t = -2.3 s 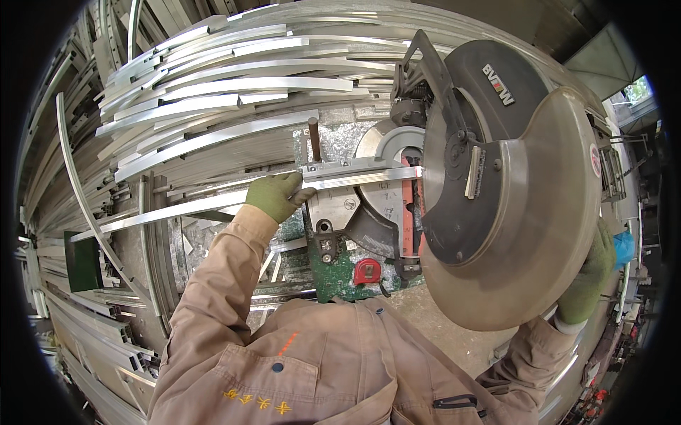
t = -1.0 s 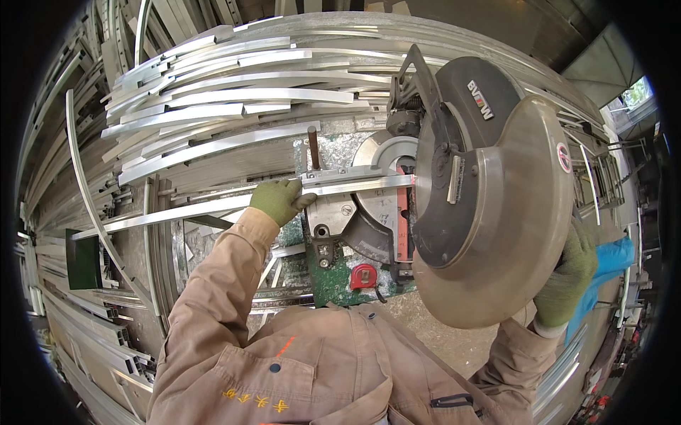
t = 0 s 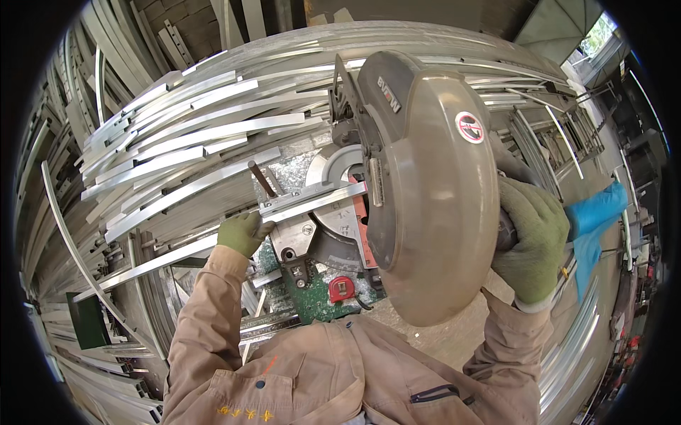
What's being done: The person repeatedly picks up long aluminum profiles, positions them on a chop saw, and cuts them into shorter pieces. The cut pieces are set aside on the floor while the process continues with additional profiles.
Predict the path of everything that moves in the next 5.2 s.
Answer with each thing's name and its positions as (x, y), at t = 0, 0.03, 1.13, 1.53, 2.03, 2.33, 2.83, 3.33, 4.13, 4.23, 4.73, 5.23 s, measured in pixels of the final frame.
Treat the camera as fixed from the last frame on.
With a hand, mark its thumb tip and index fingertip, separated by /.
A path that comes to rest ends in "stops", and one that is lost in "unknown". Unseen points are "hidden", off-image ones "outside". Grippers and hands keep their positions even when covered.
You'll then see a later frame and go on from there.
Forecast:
chop saw head with blade guard: (426, 186) (427, 186) (432, 186) (429, 191) (428, 188) (436, 173) (417, 109) stops
right hand: (484, 212)/(493, 183) (484, 211)/(494, 183) (482, 217)/(493, 185) (482, 223)/(492, 195) (482, 215)/(492, 190) (492, 189)/(539, 159) (374, 292)/(376, 285) (309, 303)/(325, 310) (332, 305)/(347, 309) (368, 284)/(375, 288) (448, 242)/(461, 248) (448, 247)/(460, 246)

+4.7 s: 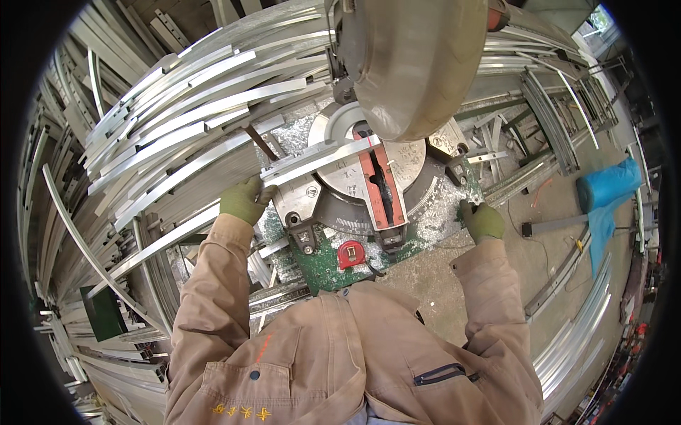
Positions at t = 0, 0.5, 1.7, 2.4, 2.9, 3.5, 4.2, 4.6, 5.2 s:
chop saw head with blade guard: (417, 53) (417, 53) (417, 53) (417, 53) (417, 53) (429, 40) (449, 131) stops
left hand: (274, 188)/(258, 186) (275, 188)/(260, 188) (274, 188)/(259, 186) (276, 186)/(262, 185) (281, 190)/(265, 188) (283, 189)/(261, 190) stops
right hand: (463, 205)/(477, 211) (463, 210)/(475, 209) (483, 223)/(483, 215) (464, 210)/(474, 206) (502, 152)/(516, 141) outside (511, 183)/(519, 131) (504, 187)/(517, 134) (503, 183)/(514, 128)

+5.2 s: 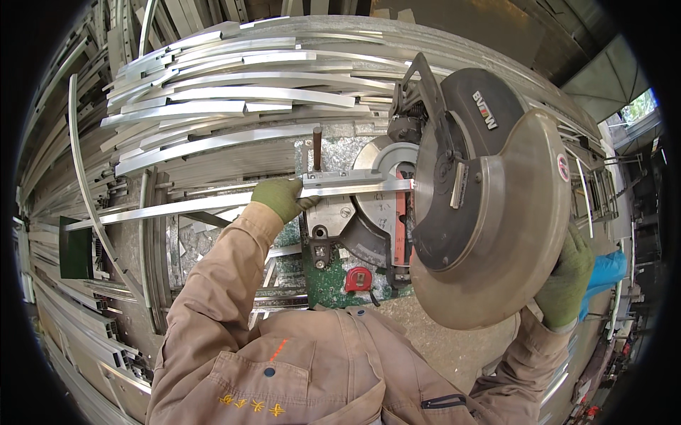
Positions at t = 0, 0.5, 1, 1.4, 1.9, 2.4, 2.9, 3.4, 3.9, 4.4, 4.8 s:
right hand: (522, 254)/(543, 216) (525, 246)/(542, 214) (526, 242)/(543, 216) (545, 218)/(559, 192) (536, 232)/(555, 207) (529, 242)/(546, 220) (525, 245)/(542, 225) (528, 242)/(542, 223) (529, 244)/(542, 225) stops

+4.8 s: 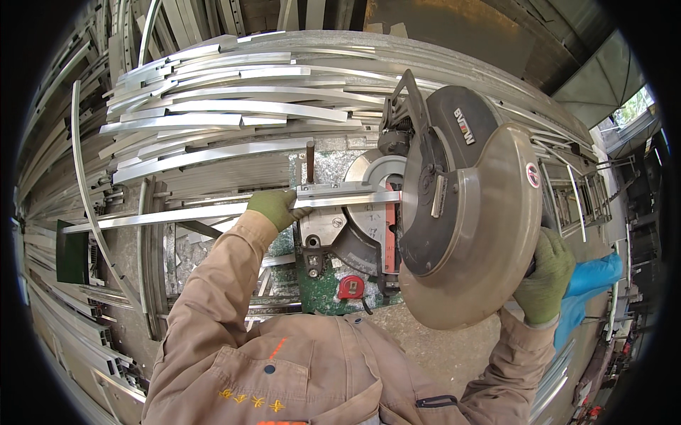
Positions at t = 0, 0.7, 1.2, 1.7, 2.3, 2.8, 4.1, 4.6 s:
chop saw head with blade guard: (470, 208) (464, 211) (459, 216) (450, 220) (483, 180) (471, 95) stops
long aluminum profile: (235, 209) (234, 210) (234, 210) (234, 209) (229, 210) (224, 242) (408, 257) (544, 203)
left hand: (310, 210)/(287, 205) (311, 210)/(288, 204) (308, 210)/(293, 198) (309, 209)/(292, 200) (314, 210)/(297, 200) (312, 247)/(289, 237) (372, 360)/(384, 357) (366, 364)/(375, 358)
right hand: (509, 250)/(525, 227) (501, 258)/(517, 240) (494, 266)/(506, 254) (474, 279)/(489, 267) (549, 185)/(560, 158) (512, 240)/(525, 233) (486, 354)/(491, 353) (480, 312)/(476, 317)

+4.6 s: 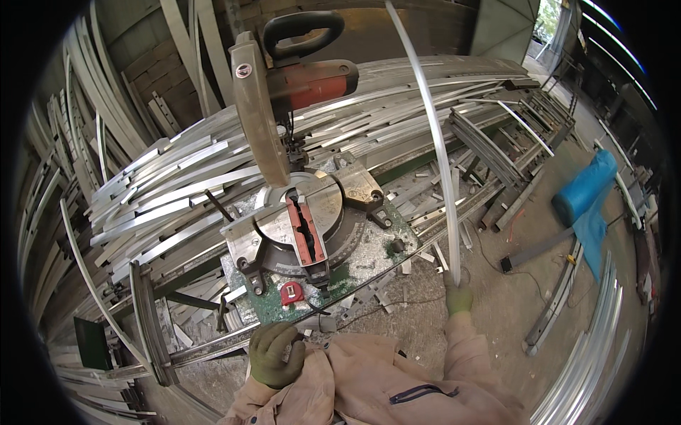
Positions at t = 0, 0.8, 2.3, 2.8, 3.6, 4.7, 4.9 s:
long aluminum profile: (437, 138) (410, 156) (397, 176) stops
long grooved aluminum profile: (90, 287) (90, 287) (85, 327) (69, 368) (149, 233) (209, 236) (209, 245)
left hand: (297, 343)/(294, 332) (268, 350)/(258, 343) (125, 375)/(132, 373) (111, 413)/(119, 409) (129, 257)/(110, 251) (232, 241)/(225, 227) (232, 242)/(223, 236)
right hand: (447, 273)/(452, 282) (433, 223)/(444, 221) (316, 276)/(329, 276) (285, 235)/(294, 232) (371, 333)/(375, 313) (406, 175)/(390, 179) (385, 215)/(372, 219)

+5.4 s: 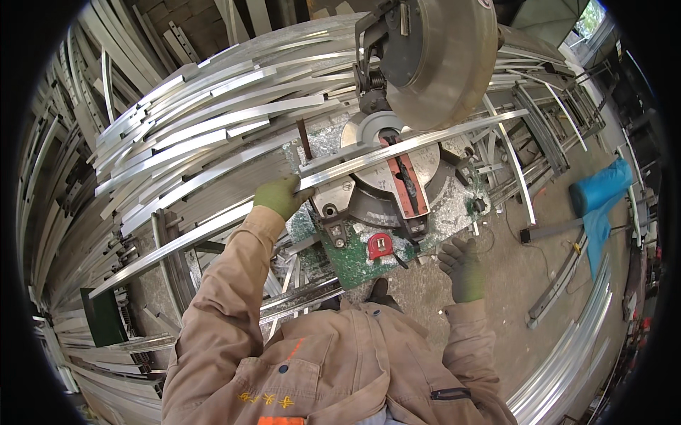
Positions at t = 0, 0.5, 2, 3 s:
chop saw head with blade guard: (438, 58) (438, 58) (438, 58) (433, 40)
long grooved aluminum profile: (293, 189) (299, 188) (303, 196) (288, 212)
left hand: (313, 191)/(295, 186) (311, 192)/(292, 182) (319, 198)/(296, 199) (324, 200)/(302, 203)
right hand: (473, 240)/(453, 241) (447, 226)/(432, 228) (422, 220)/(421, 221) outside

